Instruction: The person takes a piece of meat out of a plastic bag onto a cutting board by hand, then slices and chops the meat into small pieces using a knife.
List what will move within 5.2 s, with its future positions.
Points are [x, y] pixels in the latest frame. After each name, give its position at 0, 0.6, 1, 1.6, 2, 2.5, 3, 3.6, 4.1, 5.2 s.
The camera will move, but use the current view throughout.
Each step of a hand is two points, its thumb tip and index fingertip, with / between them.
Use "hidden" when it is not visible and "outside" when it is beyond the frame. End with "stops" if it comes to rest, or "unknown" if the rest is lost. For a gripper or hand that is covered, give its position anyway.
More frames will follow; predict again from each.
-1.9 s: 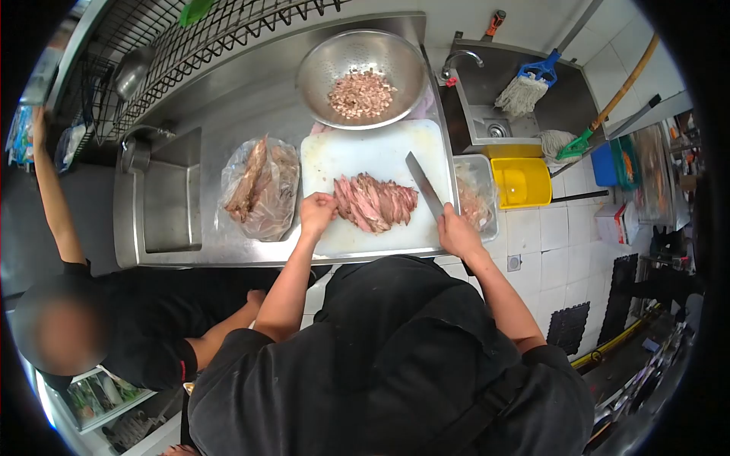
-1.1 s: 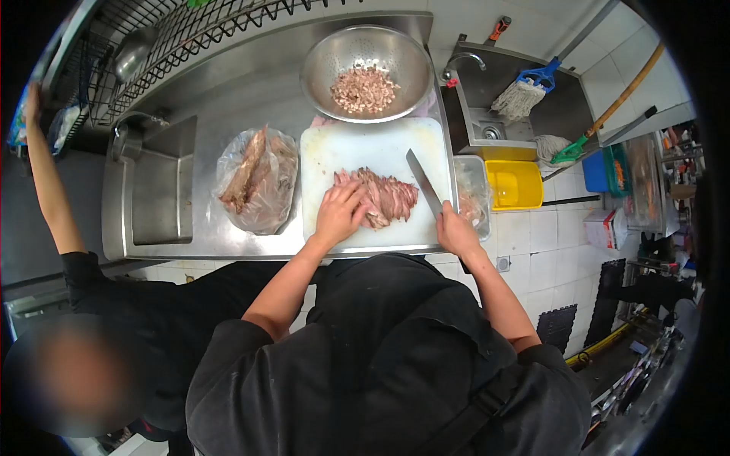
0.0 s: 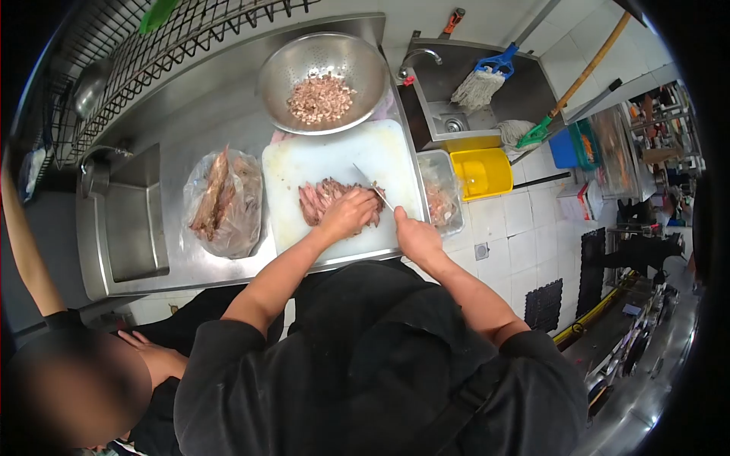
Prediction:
kitchen knife: [378, 192] [376, 199] [390, 187] [401, 195] [391, 212] [375, 201] [371, 199] [371, 198] [370, 197] [362, 190]
left hand: [370, 208]/[375, 199] [369, 211]/[374, 203] [321, 176]/[324, 167] [297, 173]/[285, 137] [348, 202]/[353, 193] [368, 216]/[375, 206] [369, 211]/[372, 204] [364, 211]/[367, 205] [363, 212]/[367, 205] [354, 207]/[359, 200]
right hand: [404, 222]/[404, 220] [400, 226]/[400, 223] [407, 222]/[411, 212] [417, 226]/[421, 218] [411, 243]/[413, 235] [400, 232]/[401, 224] [396, 227]/[395, 222] [396, 227]/[396, 222] [397, 226]/[395, 219] [384, 215]/[384, 206]

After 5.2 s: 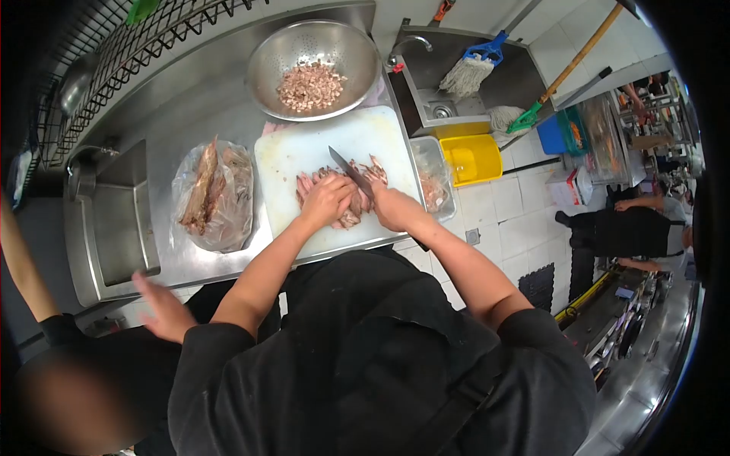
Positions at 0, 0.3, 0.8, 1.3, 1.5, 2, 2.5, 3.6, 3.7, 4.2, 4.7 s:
kitchen knife: [356, 176] [349, 175] [354, 176] [350, 178] [349, 175] [348, 175] [347, 179] [339, 175] [337, 176] stops
left hand: [348, 194]/[353, 186] [347, 193]/[352, 186] [346, 191]/[347, 184] [343, 192]/[347, 183] [343, 192]/[347, 183] [343, 192]/[345, 184] [336, 187]/[340, 179] [334, 187]/[335, 180] stops
right hand: [379, 200]/[379, 192] [373, 202]/[374, 194] [376, 202]/[375, 190] [374, 209]/[375, 203] [370, 206]/[372, 201] [367, 203]/[368, 195] [363, 208]/[366, 199] [361, 203]/[361, 194] [362, 206]/[362, 196] stops

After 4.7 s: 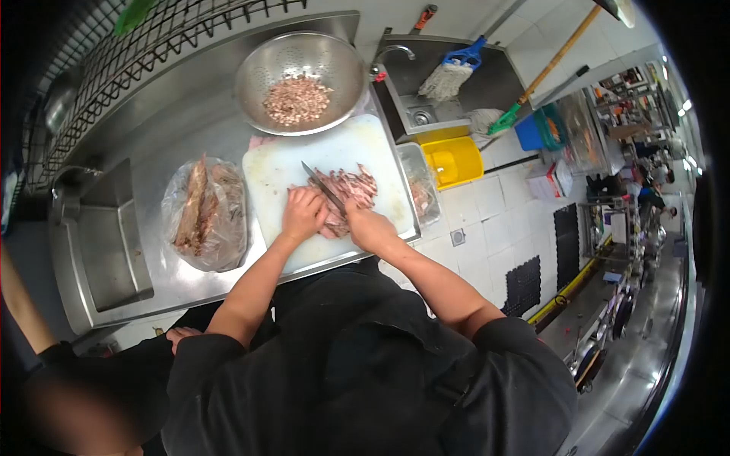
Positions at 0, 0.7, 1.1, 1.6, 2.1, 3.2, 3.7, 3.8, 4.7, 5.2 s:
kitchen knife: [330, 194] [335, 203] [334, 189] [380, 170] [388, 181] [371, 184] [336, 207] [335, 208] [328, 202] [324, 202]
left hand: [323, 201]/[322, 194] [320, 201]/[319, 199] [319, 199]/[318, 198] [272, 160]/[261, 140] [276, 166]/[265, 144] [323, 214]/[320, 204] [326, 215]/[320, 202] [326, 216]/[320, 203] [326, 216]/[323, 209] [322, 215]/[322, 209]
right hand: [361, 218]/[358, 207] [361, 228]/[359, 218] [351, 214]/[355, 203] [387, 196]/[395, 193] [397, 206]/[404, 200] [397, 214]/[395, 203] [362, 232]/[361, 224] [360, 234]/[360, 226] [351, 223]/[354, 217] [344, 226]/[346, 219]

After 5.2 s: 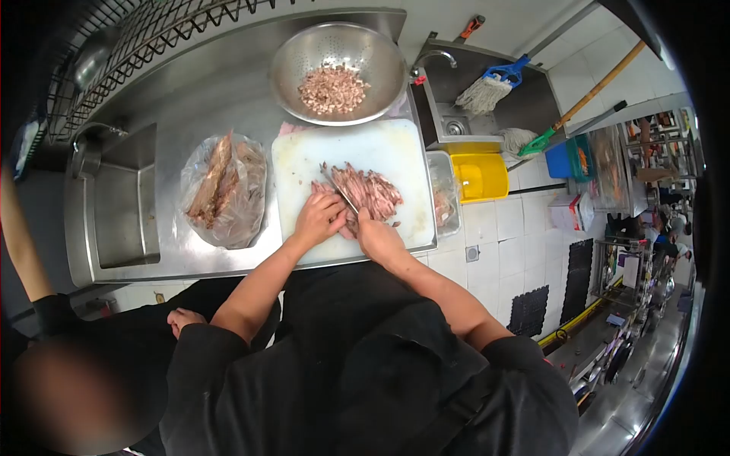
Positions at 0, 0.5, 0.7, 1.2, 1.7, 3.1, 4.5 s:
kitchen knife: [346, 197] [352, 203] [355, 205] [354, 210] [349, 205] [344, 208] [340, 198]
left hand: [342, 209]/[342, 203] [336, 202]/[336, 198] [334, 203]/[335, 197] [334, 202]/[335, 196] [336, 205]/[337, 200] [323, 195]/[325, 190] [323, 201]/[324, 195]
right hand: [362, 224]/[365, 218] [373, 232]/[375, 225] [370, 236]/[374, 228] [379, 244]/[381, 237] [374, 233]/[377, 229] [368, 239]/[369, 232] [364, 228]/[365, 222]

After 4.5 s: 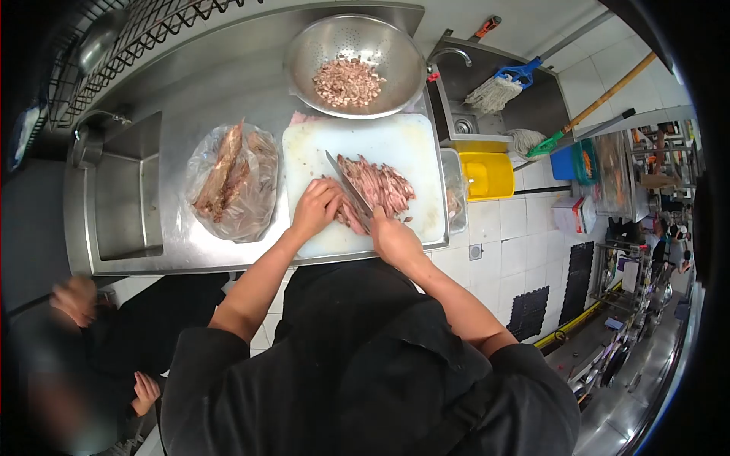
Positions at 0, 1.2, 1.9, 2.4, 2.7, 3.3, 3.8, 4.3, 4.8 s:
kitchen knife: [355, 193] [352, 207] [352, 207] [346, 197] [349, 204] [347, 197] [345, 200] [342, 193] [345, 205]
left hand: [337, 195]/[338, 189] [337, 204]/[339, 198] [339, 209]/[341, 202] [337, 209]/[340, 203] [335, 206]/[337, 201] [336, 209]/[337, 204] [342, 218]/[345, 209] [341, 216]/[344, 210] [329, 205]/[331, 197]
right hand: [379, 224]/[380, 218] [384, 233]/[383, 227] [386, 241]/[384, 232] [371, 223]/[374, 218] [381, 237]/[379, 227] [375, 225]/[376, 218] [372, 230]/[372, 224] [363, 215]/[368, 213] [373, 238]/[372, 230]

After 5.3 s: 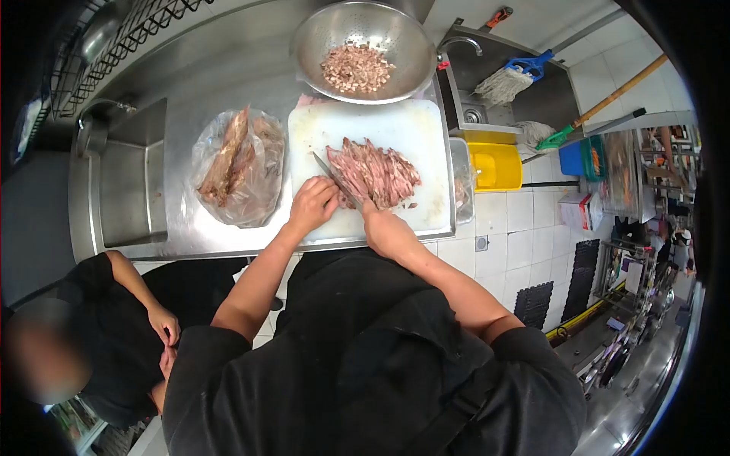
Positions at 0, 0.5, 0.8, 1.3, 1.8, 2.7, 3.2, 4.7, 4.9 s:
kitchen knife: [342, 186] [333, 176] [333, 176] [331, 180] [326, 182] [354, 165] [420, 167] [366, 177] [376, 170]
pile of sliced meat: [373, 174] [373, 174] [373, 172] [371, 174] [370, 174] [369, 174] [373, 178] [374, 196] [376, 195]
left hand: [334, 193]/[336, 186] [331, 190]/[333, 184] [328, 194]/[330, 187] [318, 192]/[321, 188] [315, 197]/[322, 193] [319, 196]/[321, 190] [342, 199]/[349, 172] [347, 212]/[345, 192] [348, 209]/[345, 190]
right hand: [370, 217]/[369, 207] [356, 206]/[357, 199] [353, 201]/[356, 197] [356, 207]/[359, 201] [348, 207]/[347, 199] [366, 199]/[374, 193] [430, 197]/[436, 197] [406, 177]/[402, 173] [418, 171]/[416, 168]

